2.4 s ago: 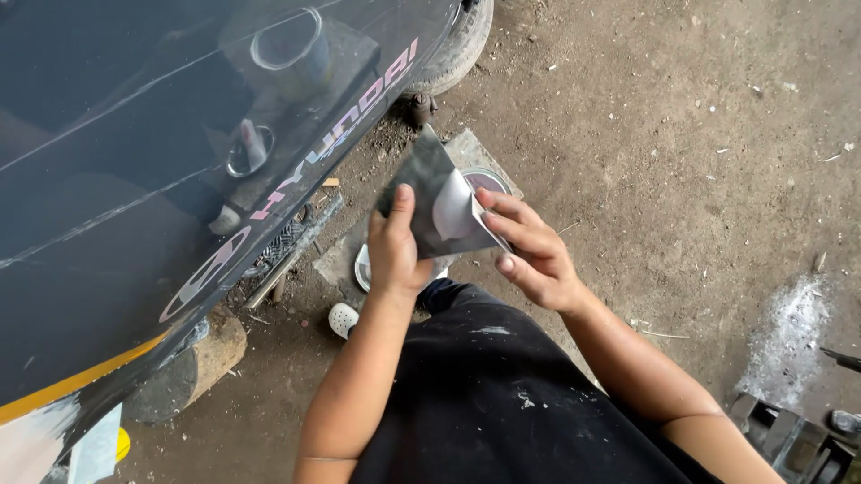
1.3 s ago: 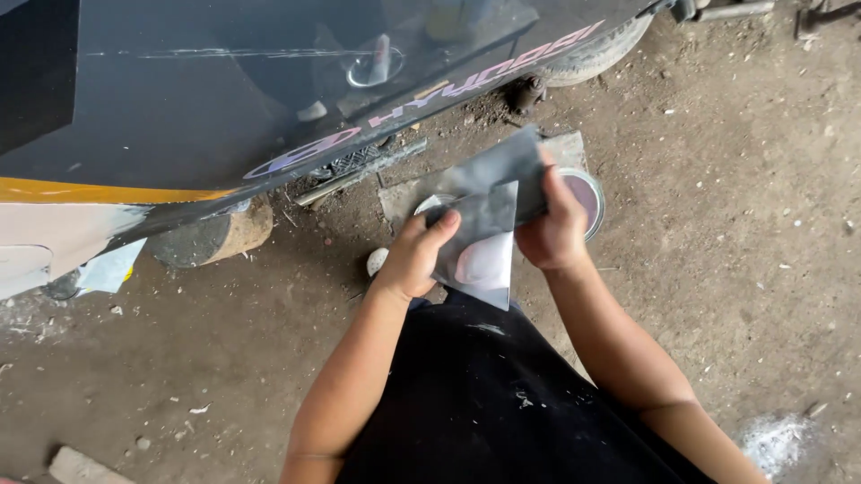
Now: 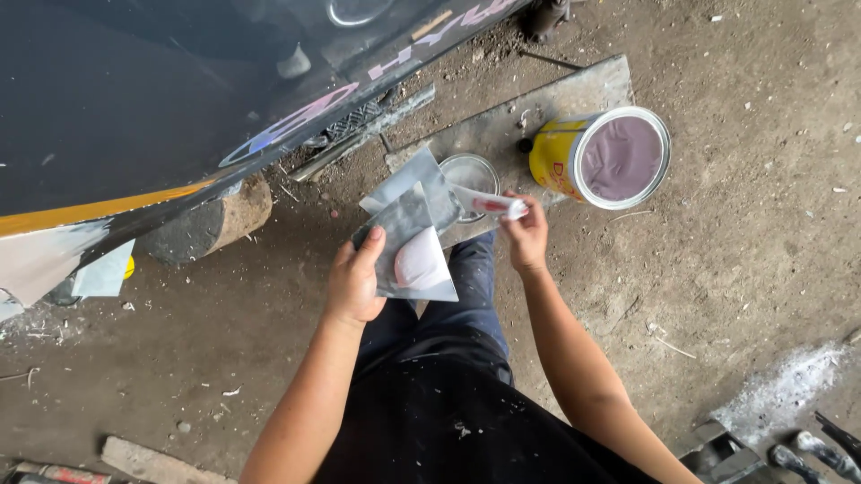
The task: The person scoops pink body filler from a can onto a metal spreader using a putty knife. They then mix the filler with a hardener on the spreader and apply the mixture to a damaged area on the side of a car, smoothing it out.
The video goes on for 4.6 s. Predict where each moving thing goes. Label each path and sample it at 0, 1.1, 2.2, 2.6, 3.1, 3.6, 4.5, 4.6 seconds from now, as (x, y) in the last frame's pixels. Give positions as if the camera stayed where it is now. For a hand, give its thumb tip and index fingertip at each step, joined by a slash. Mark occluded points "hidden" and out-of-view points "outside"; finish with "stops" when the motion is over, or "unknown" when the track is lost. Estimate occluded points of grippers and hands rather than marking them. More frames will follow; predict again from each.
metal spreader with pink filler: (408, 250) (406, 240) (457, 236) (443, 253) (453, 250) (469, 263) stops
metal putty knife with black grip: (410, 181) (410, 177) (472, 177) (459, 193) (464, 182) (475, 192) stops
white hardener tube with red label: (490, 204) (526, 186) (635, 202) (647, 185) (582, 276) (538, 274) stops
round metal can lid: (468, 181) (468, 181) (578, 186) (587, 169) (643, 216) stops
left hand: (377, 230)/(394, 224) (375, 225)/(388, 209) (421, 221)/(434, 203) (407, 237)/(418, 225) (419, 231)/(438, 217) (444, 244)/(458, 237) (450, 246)/(463, 236) (453, 246)/(466, 236)
right hand: (502, 218)/(513, 195) (508, 194)/(529, 180) (614, 206)/(635, 196) (615, 191)/(649, 178) (574, 248)/(572, 193) (533, 262)/(535, 235) (535, 261)/(537, 239) (536, 266)/(536, 243)

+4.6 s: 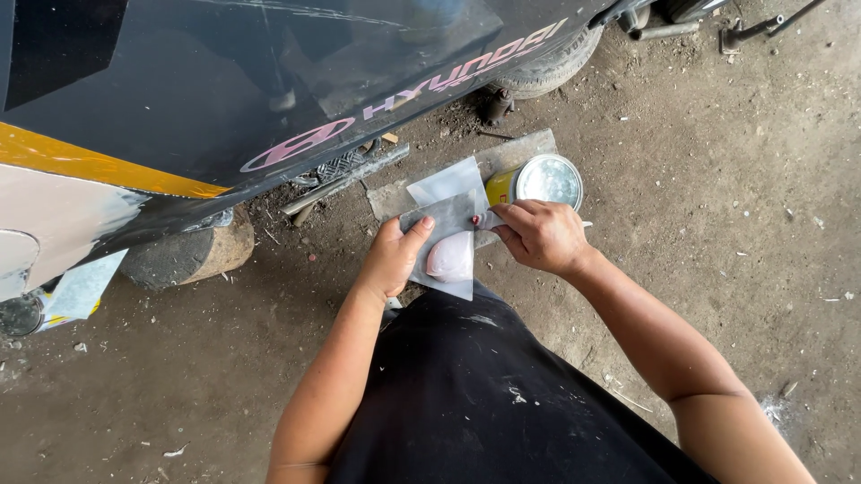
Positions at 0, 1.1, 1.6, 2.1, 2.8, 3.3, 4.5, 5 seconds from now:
metal spreader with pink filler: (440, 243) (450, 233) (442, 238) (471, 251) (457, 214) (450, 201) (471, 200) (461, 215)
metal putty knife with black grip: (448, 181) (469, 168) (472, 175) (493, 177) (509, 229) (513, 240) (493, 241) (506, 245)
white hardener tube with red label: (492, 218) (532, 197) (544, 207) (607, 189) stops
left hand: (429, 220)/(439, 219) (429, 206)/(439, 200) (425, 211)/(437, 211) (449, 214)/(465, 211) (438, 206)/(450, 198) (428, 185)/(434, 189) (453, 216)/(460, 189) (431, 199)/(454, 194)
right hand: (496, 229)/(495, 209) (512, 203)/(520, 170) (522, 188)/(535, 171) (528, 194)/(516, 180) (497, 266)/(491, 225) (494, 281)/(478, 243) (469, 285)/(468, 252) (510, 296)/(508, 258)

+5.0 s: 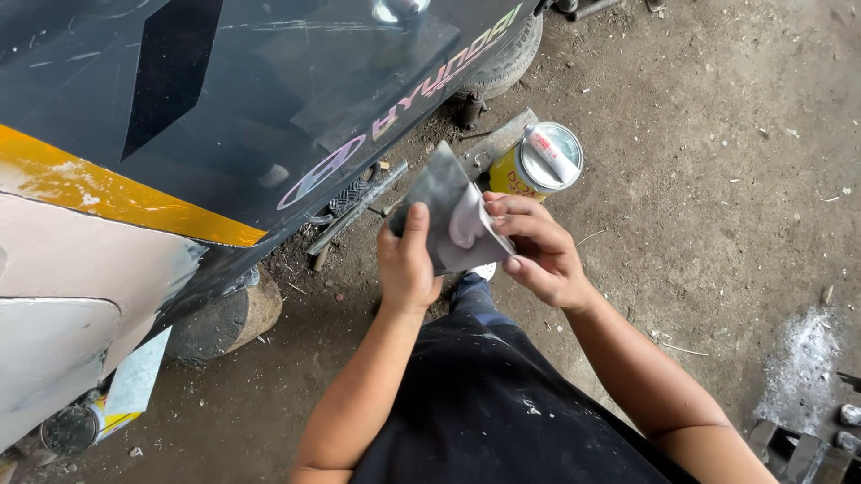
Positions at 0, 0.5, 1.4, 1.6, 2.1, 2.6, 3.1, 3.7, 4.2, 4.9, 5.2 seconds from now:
metal spreader with pink filler: (448, 215) (429, 198) (426, 194) (428, 195) (436, 203) (421, 199) (407, 203) (415, 207) (410, 208) (464, 199) (481, 192)
metal putty knife with black grip: (495, 223) (495, 223) (486, 202) (479, 215) (498, 179) (469, 222) (479, 227) (483, 211) (463, 226) (493, 213) (507, 250)
left hand: (417, 209)/(436, 200) (409, 198)/(411, 191) (411, 203)/(418, 203) (412, 198)/(418, 198) (417, 213)/(422, 206) (398, 210)/(400, 202) (393, 207)/(397, 203) (400, 208)/(405, 207) (391, 210)/(393, 195) (449, 218)/(455, 193) (461, 225)/(461, 198)
right hand: (513, 265)/(500, 234) (487, 265)/(469, 239) (477, 257)/(467, 225) (487, 272)/(468, 237) (495, 232)/(489, 188) (474, 283)/(458, 255) (471, 279)/(455, 251) (475, 274)/(462, 238) (474, 282)/(458, 247) (488, 269)/(471, 234) (508, 301)/(498, 270)

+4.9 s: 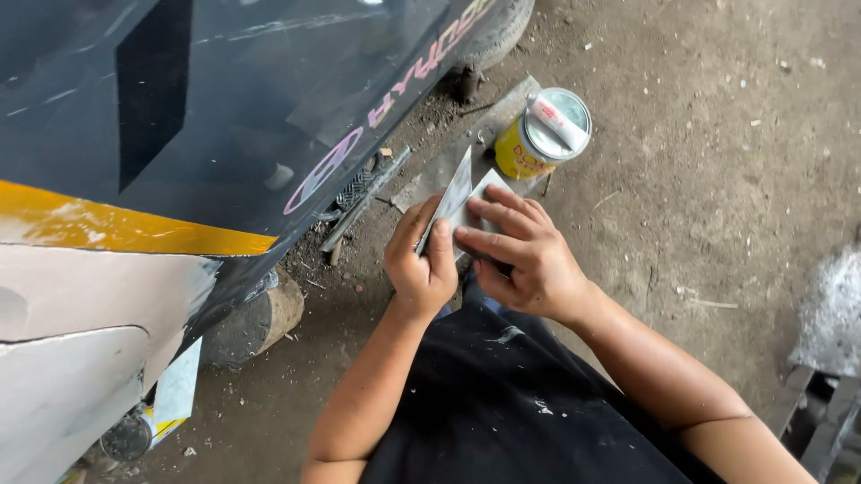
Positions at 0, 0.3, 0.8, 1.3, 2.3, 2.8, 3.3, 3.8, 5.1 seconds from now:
metal spreader with pink filler: (451, 198) (465, 189) (538, 249) (623, 317) (609, 393) (571, 463) (502, 475) (495, 449) outside
metal putty knife with black grip: (482, 208) (501, 244) (629, 301) (694, 383) (665, 460) outside outside outside outside
left hand: (438, 219)/(441, 192) (450, 225)/(446, 198) (516, 228)/(534, 227) (613, 307)/(616, 308) (590, 368)/(602, 356) (555, 477)/(563, 449) (472, 462)/(490, 442) (476, 463)/(470, 438) outside
right hand: (484, 265)/(462, 232) (508, 295)/(493, 265) (605, 339)/(613, 300) (648, 414)/(663, 387) outside/(664, 462) outside outside outside outside

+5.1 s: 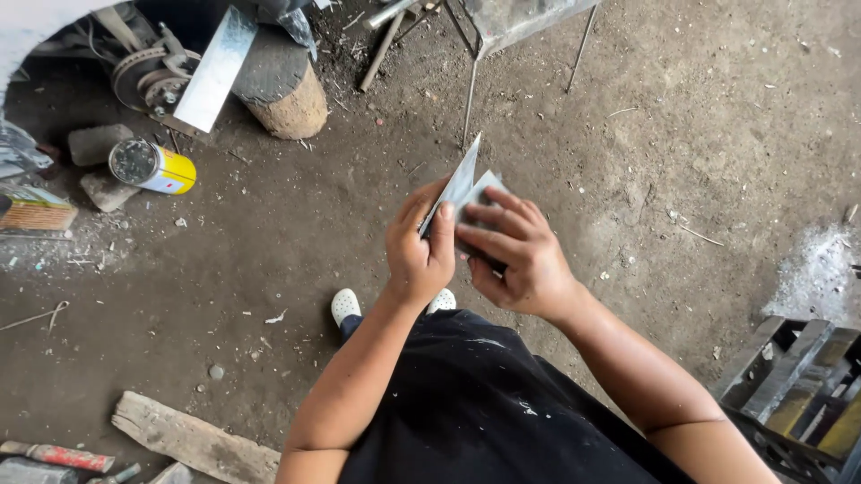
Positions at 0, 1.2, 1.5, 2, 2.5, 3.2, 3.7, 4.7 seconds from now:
metal spreader with pink filler: (456, 186) (310, 170) (301, 166) (301, 194) (300, 177) (312, 174) (307, 164) (314, 161)
metal putty knife with black grip: (480, 204) (347, 177) (327, 178) (318, 199) (341, 154) (357, 190) (336, 171) (344, 178)
left hand: (445, 202)/(450, 179) (287, 170)/(297, 159) (283, 174)/(300, 169) (271, 188)/(296, 180) (291, 200)/(301, 177) (275, 160)/(299, 153) (281, 166)/(293, 159) (291, 160)/(312, 156)
right hand: (478, 258)/(461, 227) (346, 233)/(324, 199) (332, 237)/(313, 206) (335, 236)/(315, 201) (340, 218)/(311, 176) (377, 234)/(353, 197) (342, 236)/(315, 202) (354, 236)/(327, 200)

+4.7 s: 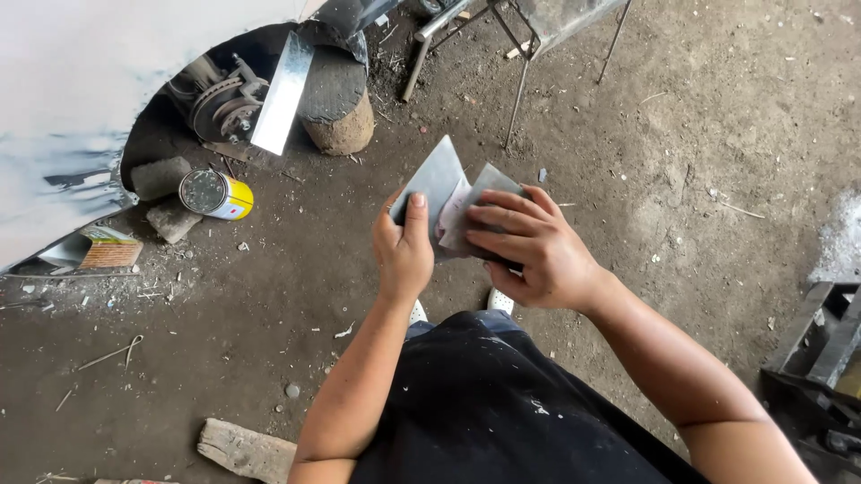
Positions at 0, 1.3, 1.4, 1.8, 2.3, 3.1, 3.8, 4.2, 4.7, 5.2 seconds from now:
metal spreader with pink filler: (436, 195) (428, 204) (423, 202) (432, 190) (435, 191) (448, 194) (424, 192) (423, 204) (424, 205) (462, 213)
metal putty knife with black grip: (484, 210) (497, 218) (520, 200) (483, 213) (477, 207) (479, 215) (488, 196) (487, 216) (476, 211) (513, 195)
left hand: (420, 197)/(428, 189) (395, 192)/(412, 182) (389, 191)/(403, 181) (416, 197)/(417, 186) (421, 198)/(426, 190) (438, 212)/(440, 186) (397, 195)/(412, 206) (405, 204)/(406, 191) (408, 209)/(408, 195) (444, 228)/(451, 220)
right hand: (497, 264)/(472, 233) (517, 252)/(495, 223) (518, 246)/(501, 211) (489, 263)/(467, 238) (489, 260)/(470, 236) (479, 270)/(456, 244) (490, 254)/(474, 217) (486, 265)/(468, 233) (487, 269)/(466, 237) (516, 245)/(502, 209)

